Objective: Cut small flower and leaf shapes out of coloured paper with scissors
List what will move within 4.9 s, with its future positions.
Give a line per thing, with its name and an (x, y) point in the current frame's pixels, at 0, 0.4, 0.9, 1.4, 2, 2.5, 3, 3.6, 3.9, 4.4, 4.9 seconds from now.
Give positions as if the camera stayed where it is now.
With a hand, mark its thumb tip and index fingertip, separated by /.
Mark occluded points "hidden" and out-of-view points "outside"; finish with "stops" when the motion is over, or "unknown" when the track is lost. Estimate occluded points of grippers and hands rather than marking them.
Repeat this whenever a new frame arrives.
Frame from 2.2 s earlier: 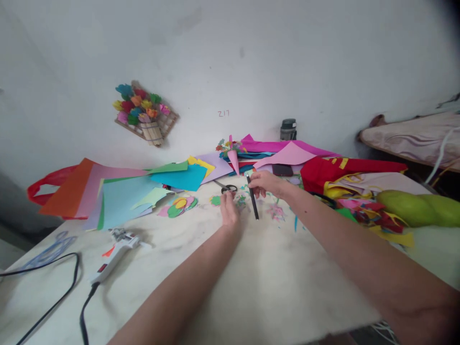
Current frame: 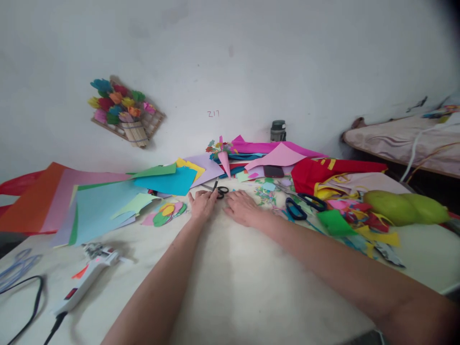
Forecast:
black pen: (214, 188) (213, 189) (212, 188) (213, 189) (214, 188) (215, 188) (215, 188) (215, 188) (218, 188) (184, 189) (174, 196)
light blue paper scrap: (269, 186) (269, 186) hidden hidden hidden hidden hidden (268, 177) (269, 181) (268, 184) (268, 184)
left hand: (216, 191)/(219, 202) (216, 190)/(220, 199) (217, 190)/(219, 197) (217, 191)/(221, 196) (218, 190)/(221, 197) (219, 191)/(223, 197) (219, 191)/(222, 198) (218, 191)/(222, 197) (220, 193)/(220, 197) (190, 187)/(197, 191) (187, 203)/(188, 203)
right hand: (224, 207)/(226, 202) (234, 197)/(237, 188) (242, 202)/(242, 192) (262, 186)/(262, 184) (276, 179)/(274, 181) (274, 180)/(272, 183) (274, 185)/(272, 187) (271, 174)/(269, 176) (274, 177)/(272, 177) (229, 192)/(230, 190) (230, 199)/(231, 196)

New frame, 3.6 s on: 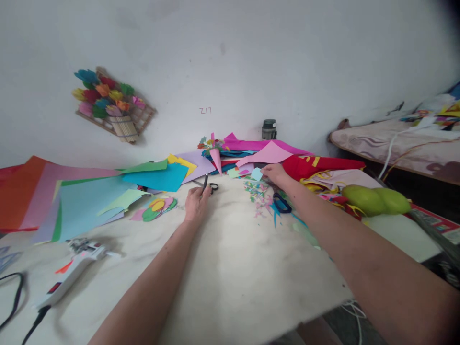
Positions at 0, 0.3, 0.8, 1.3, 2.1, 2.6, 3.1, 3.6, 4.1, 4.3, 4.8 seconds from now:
black pen: (205, 184) (208, 184) (174, 184) (163, 192) (170, 198) (171, 197) (172, 198) stops
green paper flower cutout: hidden hidden (197, 202) (197, 202) (194, 201) (193, 201) (193, 199) (191, 195) (188, 202) stops
left hand: (208, 187)/(212, 193) (209, 188)/(210, 193) (179, 182)/(186, 187) (176, 199)/(178, 199) (178, 205)/(179, 206) (180, 205)/(180, 207) (180, 204)/(181, 206) (190, 197)/(190, 203) (190, 201)/(186, 209) stops
right hand: (260, 171)/(258, 173) (262, 174)/(260, 174) (219, 188)/(220, 187) (219, 194)/(221, 192) (200, 210)/(198, 200) (200, 212)/(195, 202) (198, 210)/(195, 201) (190, 205)/(188, 196) (188, 205)/(199, 205) (188, 206)/(198, 206) (190, 208)/(198, 208)

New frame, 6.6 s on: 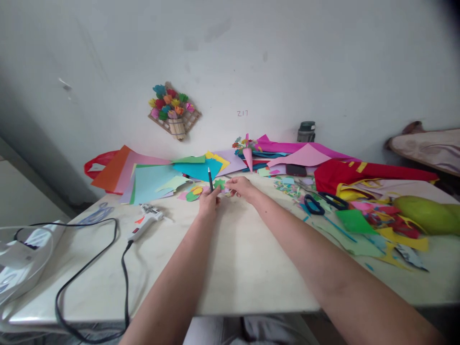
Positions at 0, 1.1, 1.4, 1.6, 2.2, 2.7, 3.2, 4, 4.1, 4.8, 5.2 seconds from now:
black pen: (211, 181) (207, 183) (208, 182) (209, 181) (207, 182) (207, 182) (201, 184) (215, 181) (214, 181) (194, 183) (196, 185)
green paper flower cutout: (219, 184) (215, 184) (215, 185) (216, 185) (216, 184) (216, 185) (212, 185) (223, 184) (223, 184) (232, 179) (231, 187)
pink paper flower cutout: (226, 190) (222, 190) (221, 190) (222, 190) (219, 192) (218, 193) (213, 193) (224, 193) (224, 192) (230, 188) (235, 190)
left hand: (223, 183)/(217, 192) (219, 182)/(213, 192) (219, 184)/(213, 192) (220, 184)/(213, 192) (219, 184)/(213, 192) (219, 184)/(213, 192) (214, 184)/(209, 191) (226, 185)/(222, 191) (225, 186)/(222, 191) (204, 181)/(207, 189) (206, 181)/(210, 189)
right hand: (223, 185)/(226, 186) (229, 184)/(234, 189) (230, 184)/(234, 189) (230, 184)/(234, 189) (229, 183)/(233, 191) (224, 183)/(228, 187) (231, 178)/(235, 185) (224, 186)/(228, 189) (223, 187)/(229, 188) (233, 181)/(238, 185) (230, 184)/(233, 186)

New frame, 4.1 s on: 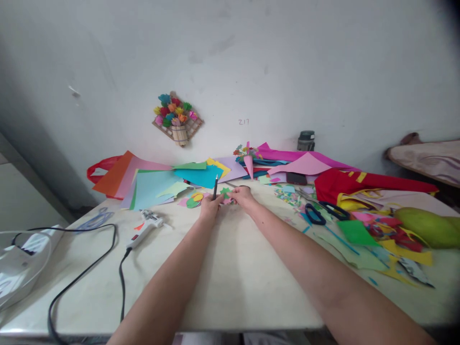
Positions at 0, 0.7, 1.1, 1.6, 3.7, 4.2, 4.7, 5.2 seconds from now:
black pen: (215, 188) (196, 190) (198, 191) (184, 191) hidden (241, 177) (242, 169) (247, 173)
green paper flower cutout: (225, 192) (234, 187) (236, 195) stops
pink paper flower cutout: (226, 200) (232, 196) (241, 197) stops
pink paper circle: (183, 201) (183, 201) (183, 201) (183, 201) (183, 201) (188, 196) (192, 193) (203, 187)
left hand: (226, 193)/(223, 198) (206, 188)/(208, 195) (208, 188)/(211, 195) (193, 190)/(198, 193) unknown
right hand: (224, 194)/(231, 196) (234, 188)/(239, 192) (231, 191)/(234, 193) (218, 203)/(218, 198) (221, 200)/(215, 198) (238, 184)/(239, 182) (233, 175)/(234, 175) (236, 176)/(239, 178)

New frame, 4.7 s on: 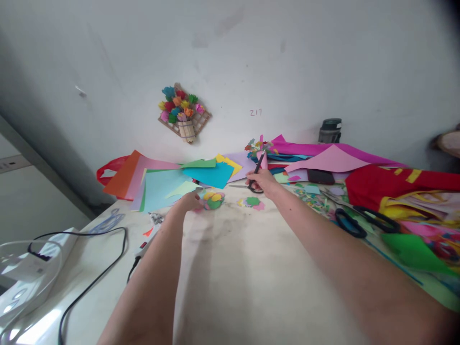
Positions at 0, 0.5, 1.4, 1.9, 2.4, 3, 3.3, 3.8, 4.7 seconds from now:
black pen: (257, 168) (263, 172) (249, 187) (252, 182) (254, 179) (243, 199) (244, 195) (245, 194) (249, 187)
pink paper circle: (201, 195) (214, 190) (244, 200) (240, 185) (240, 189) (240, 214) (238, 219) stops
yellow paper circle: (216, 197) (216, 197) hidden hidden hidden (216, 196) (217, 197) (222, 197) (235, 196)
left hand: (201, 208)/(202, 202) (219, 189)/(212, 197) (244, 206)/(236, 205) (232, 184)/(230, 184) (237, 188)/(230, 193) (214, 198)/(209, 195) (218, 200)/(215, 196) unknown
right hand: (247, 176)/(248, 175) (250, 176)/(253, 178) (241, 202)/(241, 201) (243, 192)/(238, 190) (240, 184)/(240, 188) (237, 213)/(243, 210) (238, 206)/(242, 208) (238, 203)/(241, 206) (237, 195)/(240, 198)

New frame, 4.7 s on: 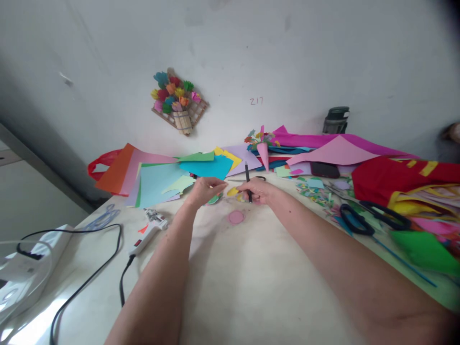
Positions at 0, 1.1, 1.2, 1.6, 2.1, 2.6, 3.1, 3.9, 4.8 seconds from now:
black pen: (248, 182) (241, 197) (241, 196) (245, 181) (245, 179) (245, 190) (243, 195) (241, 189) (244, 183)
yellow paper circle: (233, 192) (237, 216) stops
green paper circle: hidden (208, 196) (207, 191) (230, 189) (230, 193) (239, 209) (242, 212) stops
orange paper circle: hidden (214, 192) (214, 192) (214, 192) (214, 192) (214, 192) (214, 192) (209, 189) (204, 182)
green paper circle: hidden hidden hidden hidden hidden (209, 198) (209, 198) (204, 193) (201, 189)
left hand: (225, 186)/(224, 188) (206, 192)/(204, 193) (205, 188)/(204, 189) (225, 188)/(224, 190) (213, 185)/(213, 186) (204, 193)/(205, 189) (208, 194)/(207, 190) (207, 194)/(207, 186) (203, 184)/(201, 183)
right hand: (235, 190)/(238, 193) (243, 215)/(243, 210) (241, 213)/(243, 209) (230, 180)/(235, 194) (233, 190)/(238, 191) (240, 205)/(244, 203) (245, 211)/(247, 209) (237, 208)/(242, 204) (236, 194)/(239, 196)

